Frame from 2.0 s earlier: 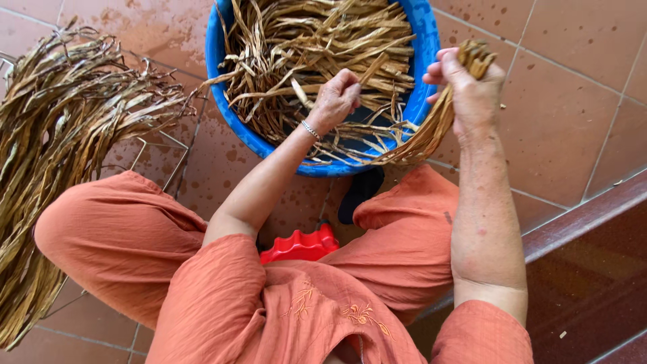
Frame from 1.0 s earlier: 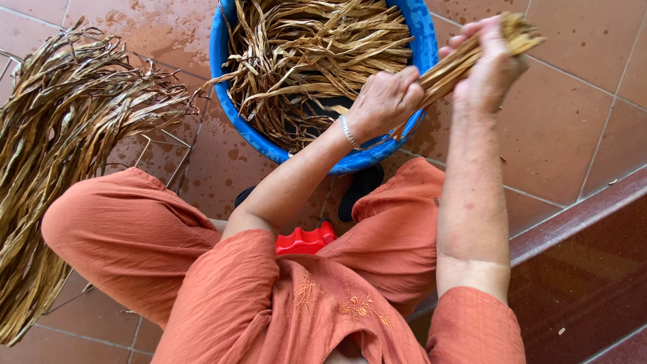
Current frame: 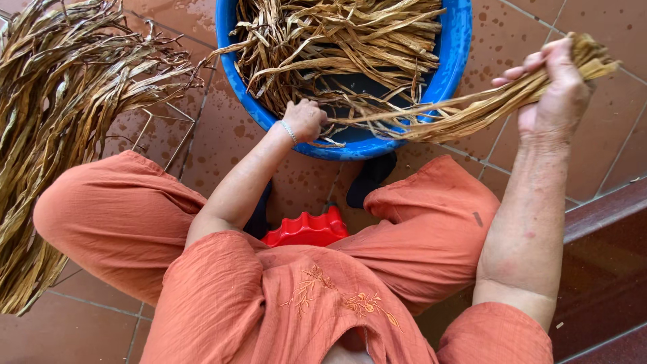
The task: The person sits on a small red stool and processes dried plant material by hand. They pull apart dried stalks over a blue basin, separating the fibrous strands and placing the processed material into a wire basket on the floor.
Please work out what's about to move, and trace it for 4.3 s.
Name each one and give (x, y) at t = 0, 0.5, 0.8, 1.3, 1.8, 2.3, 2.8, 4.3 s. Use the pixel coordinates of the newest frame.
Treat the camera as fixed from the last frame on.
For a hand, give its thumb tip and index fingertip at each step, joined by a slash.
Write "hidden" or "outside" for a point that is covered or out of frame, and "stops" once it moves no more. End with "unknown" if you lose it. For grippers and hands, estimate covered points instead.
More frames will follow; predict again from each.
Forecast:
thick bundle of dried stalks: (480, 109) (489, 118) (489, 115) (454, 100) (449, 82) (453, 72) (493, 67) (493, 94)
left hand: (324, 121)/(327, 120) (367, 93)/(371, 78) (354, 67)/(355, 64) (384, 43)/(390, 33) (415, 57)/(422, 54) (455, 33)/(447, 39) (477, 75)/(466, 73) (307, 95)/(310, 92)
right hand: (567, 44)/(550, 54) (561, 54)/(541, 64) (538, 51)/(541, 57) (466, 28)/(464, 25) (465, 12)/(462, 4) outside outside outside/(639, 77)

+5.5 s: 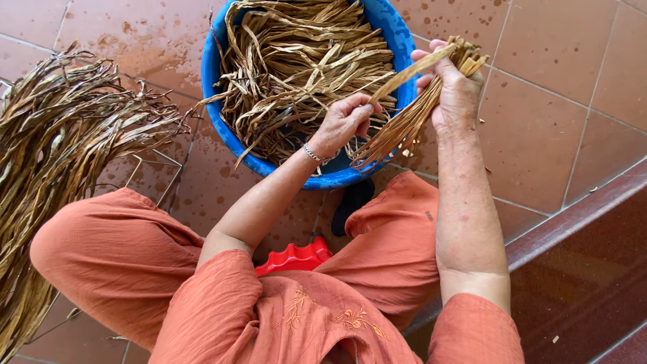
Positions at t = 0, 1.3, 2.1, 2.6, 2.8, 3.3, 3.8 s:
thick bundle of dried stalks: (414, 115) (414, 106) (451, 107) (426, 82) (411, 83) (345, 137) (324, 151)
left hand: (370, 107)/(379, 111) (407, 89)/(411, 80) (310, 140)/(307, 144) (394, 147)/(381, 68) (390, 127)/(388, 95) (304, 143)/(306, 136) (319, 145)/(306, 133)
right hand: (438, 50)/(437, 44) (441, 47)/(441, 50) (575, 64)/(560, 72) (490, 36)/(476, 61) unknown

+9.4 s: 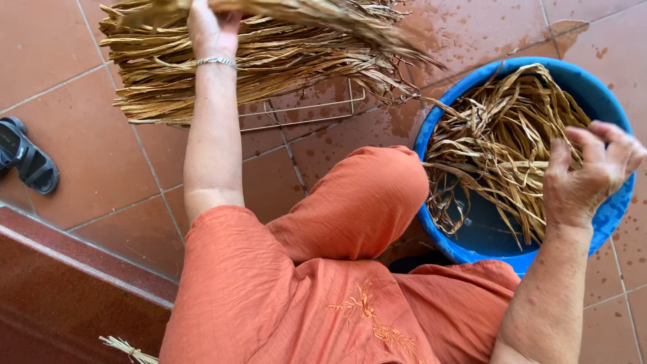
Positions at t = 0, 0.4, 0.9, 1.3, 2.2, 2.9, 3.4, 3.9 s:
thick bundle of dried stalks: (283, 10) (246, 52) (238, 53) (246, 63) hidden hidden hidden hidden
thin bundle of dried stalks: hidden hidden hidden hidden (455, 187) (455, 187) (450, 196) (575, 261)
left hand: outside (182, 38)/(198, 39) (178, 44)/(186, 49) (188, 59)/(208, 84) unknown
right hand: (562, 154)/(568, 149) (550, 174)/(550, 172) (541, 181)/(546, 180) (540, 189)/(546, 190) (557, 253)/(565, 249) (551, 273)/(557, 269) (549, 273)/(552, 270) (609, 267)/(596, 252)

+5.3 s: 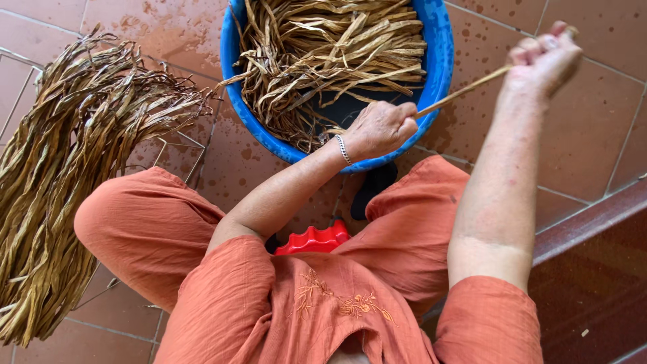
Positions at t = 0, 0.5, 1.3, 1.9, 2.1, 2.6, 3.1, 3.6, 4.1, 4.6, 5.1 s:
thin bundle of dried stalks: (440, 103) (445, 114) (447, 94) (437, 111) (432, 84) (447, 53) (469, 71) (477, 77) (451, 93) (473, 120) (473, 109)
left hand: (406, 120)/(406, 124) (366, 132)/(366, 134) (379, 113)/(382, 108) (413, 54)/(411, 36) (435, 46)/(432, 30) (453, 22)/(454, 20) (444, 85)/(441, 90) (385, 112)/(384, 115) (325, 111)/(325, 116) (374, 110)/(376, 107) (360, 127)/(360, 122)
right hand: (581, 22)/(567, 12) (629, 50)/(622, 58) (548, 40)/(531, 35) (501, 24)/(486, 27) (472, 17)/(458, 17) (474, 8)/outside (586, 3)/(567, 5) outside/(632, 10) outside/(629, 27) (614, 58)/(585, 57) (581, 43)/(555, 54)

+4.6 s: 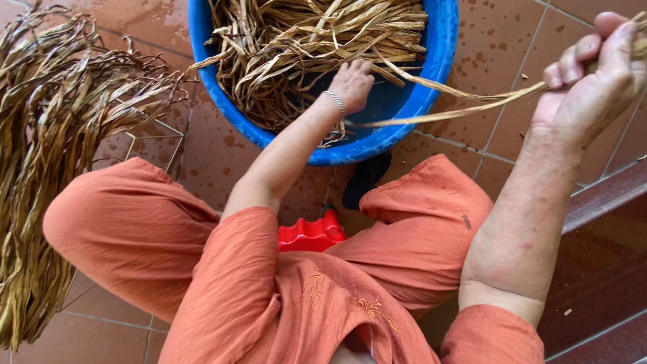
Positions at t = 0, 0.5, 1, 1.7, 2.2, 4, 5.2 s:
thin bundle of dried stalks: (475, 103) (475, 92) (474, 90) (457, 47) (481, 41) (481, 106) (451, 86)
left hand: (366, 87)/(368, 83) (351, 105)/(351, 99) (377, 54)/(370, 53) outside (465, 51)/(457, 57) (298, 73)/(300, 72) (400, 58)/(398, 42)
right hand: (640, 33)/(607, 31) (606, 16)/(574, 28) outside outside outside outside/(639, 65) outside

